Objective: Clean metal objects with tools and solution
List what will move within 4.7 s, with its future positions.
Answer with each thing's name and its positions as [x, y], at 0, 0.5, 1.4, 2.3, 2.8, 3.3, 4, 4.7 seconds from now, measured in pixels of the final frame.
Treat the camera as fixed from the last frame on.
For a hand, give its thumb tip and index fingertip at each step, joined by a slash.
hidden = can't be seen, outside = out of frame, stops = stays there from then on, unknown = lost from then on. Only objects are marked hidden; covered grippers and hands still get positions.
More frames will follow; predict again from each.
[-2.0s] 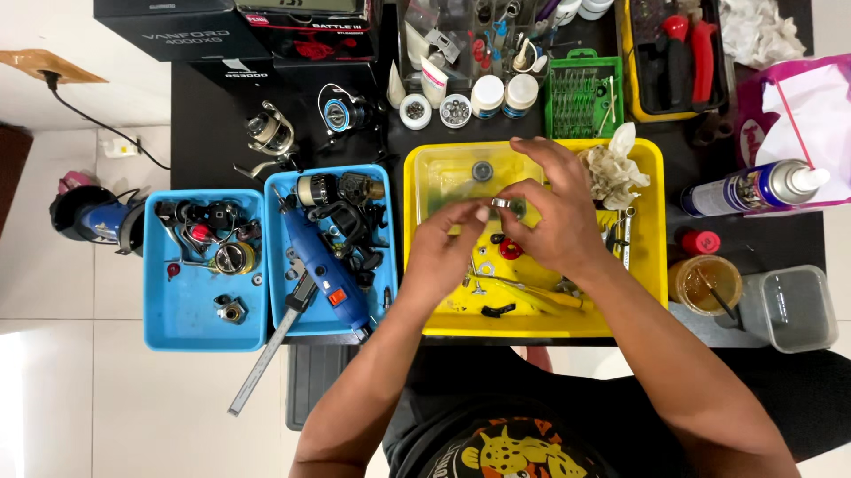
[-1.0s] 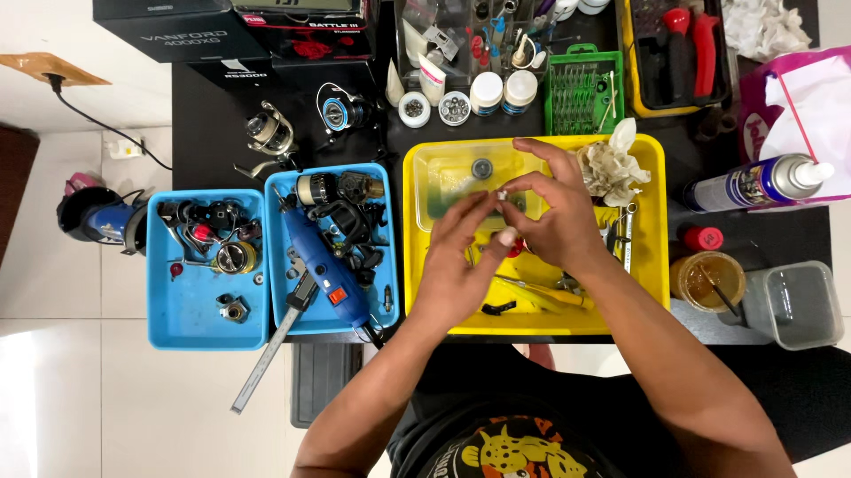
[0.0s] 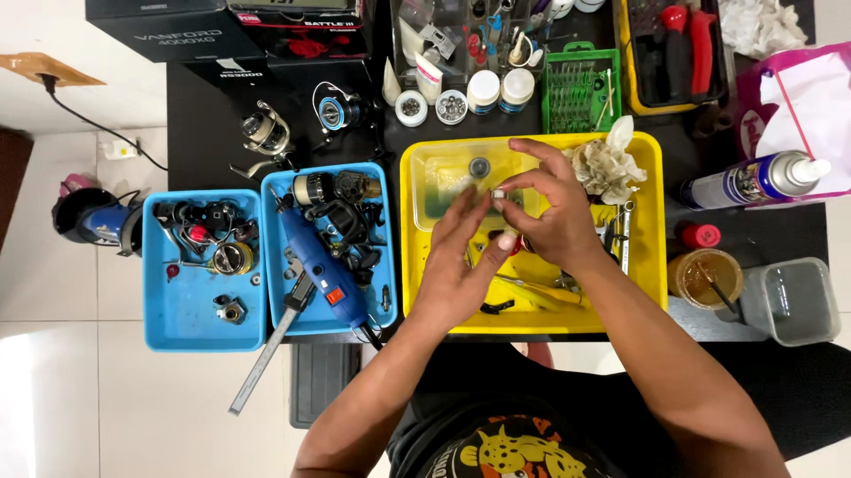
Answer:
small cylindrical metal sleeve: [499, 194] [505, 192] [500, 202] [494, 197] [494, 200] [497, 203] [455, 200] hidden
left hand: [512, 238]/[491, 194] [503, 231]/[481, 183] [499, 207]/[503, 189] [495, 203]/[496, 184] [497, 204]/[496, 185] [499, 210]/[499, 191] [454, 205]/[454, 193] [478, 187]/[479, 190]
right hand: [498, 200]/[503, 189] [503, 200]/[506, 191] [509, 201]/[493, 199] [507, 197]/[497, 199] [502, 199]/[493, 202] [508, 193]/[496, 205] [498, 197]/[499, 185] [503, 185]/[512, 184]

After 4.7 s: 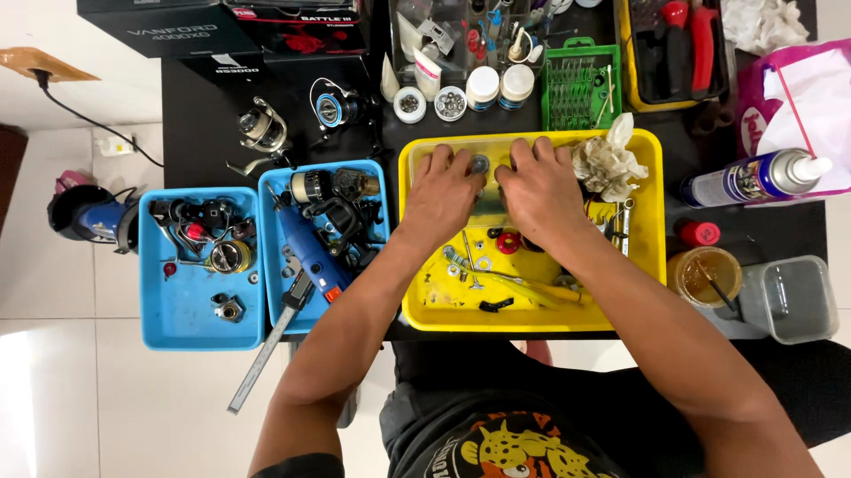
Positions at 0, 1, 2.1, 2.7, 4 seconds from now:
small cylindrical metal sleeve: hidden [485, 188] [508, 217] [500, 207] [504, 220]
left hand: [476, 185]/[477, 188] [484, 201]/[484, 182] [504, 227]/[508, 210] [503, 215]/[509, 198] [501, 224]/[505, 211]
right hand: [501, 183]/[510, 182] [506, 182]/[509, 181] [516, 222]/[518, 216] [504, 211]/[505, 215] [509, 222]/[511, 223]

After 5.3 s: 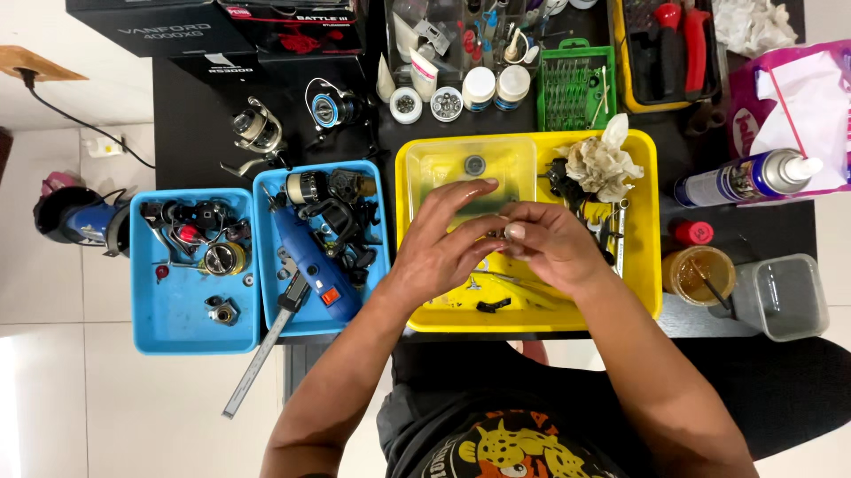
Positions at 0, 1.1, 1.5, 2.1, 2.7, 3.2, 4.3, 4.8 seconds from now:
small cylindrical metal sleeve: [500, 232] [508, 221] [501, 229] [502, 229] [510, 239] [490, 224] hidden [475, 188]
left hand: [505, 241]/[510, 218] [507, 226]/[503, 217] [500, 233]/[499, 229] [504, 234]/[499, 231] [511, 243]/[503, 242] [494, 223]/[481, 226] [457, 207]/[450, 191] [448, 206]/[441, 195]
right hand: [509, 232]/[510, 232] [515, 221]/[515, 223] [501, 234]/[505, 232] [499, 236]/[501, 234] [513, 244]/[513, 242] [494, 223]/[496, 225] [477, 189]/[476, 187] [477, 183]/[482, 177]

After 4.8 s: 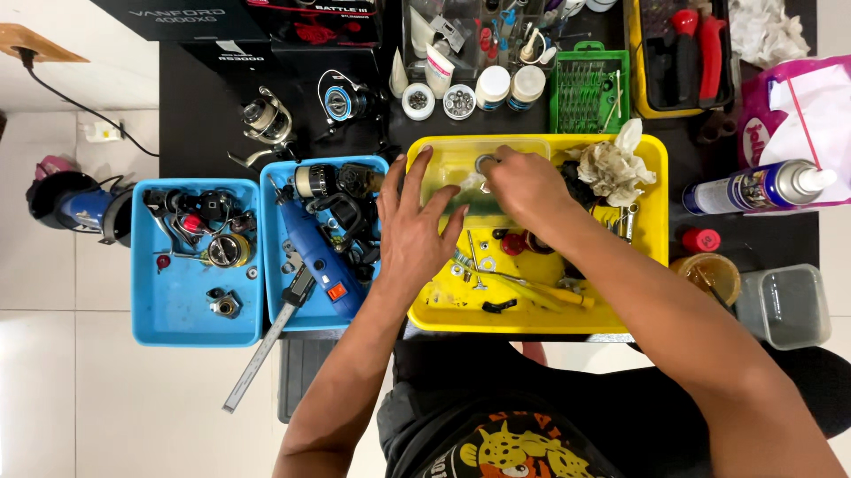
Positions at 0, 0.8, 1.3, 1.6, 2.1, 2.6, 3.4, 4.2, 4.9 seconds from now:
small cylindrical metal sleeve: [485, 187] [484, 195] [491, 199] [495, 202] [503, 207] [526, 200] [526, 200] [526, 200] hidden
left hand: [461, 204]/[455, 193] [462, 205]/[455, 195] [462, 205]/[456, 195] [460, 205]/[455, 195] [471, 217]/[466, 207] [479, 233]/[479, 219] [469, 239]/[471, 223] [475, 239]/[476, 219] [471, 241]/[466, 218]
right hand: [487, 182]/[493, 176] [487, 192]/[484, 183] [488, 185]/[492, 181] [491, 181]/[496, 178] [504, 221]/[508, 210] [517, 269]/[515, 264] [543, 245]/[548, 236] [543, 194]/[546, 188] [512, 202]/[524, 206]

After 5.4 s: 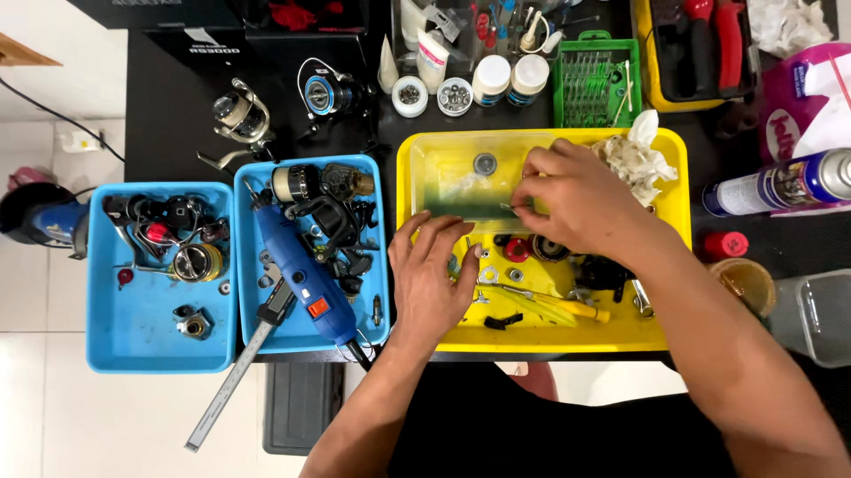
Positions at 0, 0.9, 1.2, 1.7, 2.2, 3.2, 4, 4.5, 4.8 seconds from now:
small silver bearing ring: [507, 206] [520, 209] [518, 209] [525, 211] [518, 208] [525, 222] [508, 234] [494, 267] hidden
left hand: [476, 248]/[474, 225] [514, 215]/[511, 211] [509, 211]/[512, 211] [512, 216]/[512, 215] [510, 217]/[507, 215] [518, 226]/[515, 226] [493, 243]/[492, 241] [475, 265]/[473, 261] [449, 241]/[445, 233]
right hand: [520, 211]/[527, 202] [531, 209]/[533, 209] [528, 219]/[532, 213] [536, 209]/[538, 214] [542, 207]/[546, 195] [536, 217]/[533, 212] [522, 231]/[523, 222] [500, 266]/[502, 261] [462, 303]/[468, 298]

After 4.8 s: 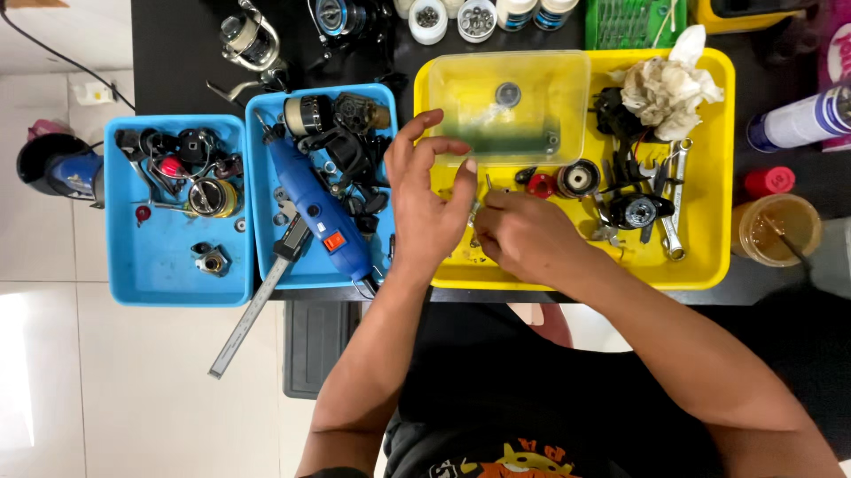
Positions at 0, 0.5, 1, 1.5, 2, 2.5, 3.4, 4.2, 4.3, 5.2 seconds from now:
left hand: [467, 168]/[463, 158] [463, 153]/[461, 142] [483, 166]/[481, 151] [486, 167]/[475, 148] [487, 166]/[476, 147] [487, 168]/[477, 150] [531, 156]/[526, 146] [493, 157]/[492, 160] [493, 157]/[491, 158] [491, 159]/[489, 144]
right hand: [479, 240]/[485, 235] [487, 222]/[491, 227] [559, 127]/[557, 127] [552, 109]/[554, 110] [568, 108]/[561, 105] [543, 100]/[555, 100] [554, 143]/[548, 136] [531, 213]/[528, 212] [515, 233]/[514, 233] [584, 131]/[583, 114]

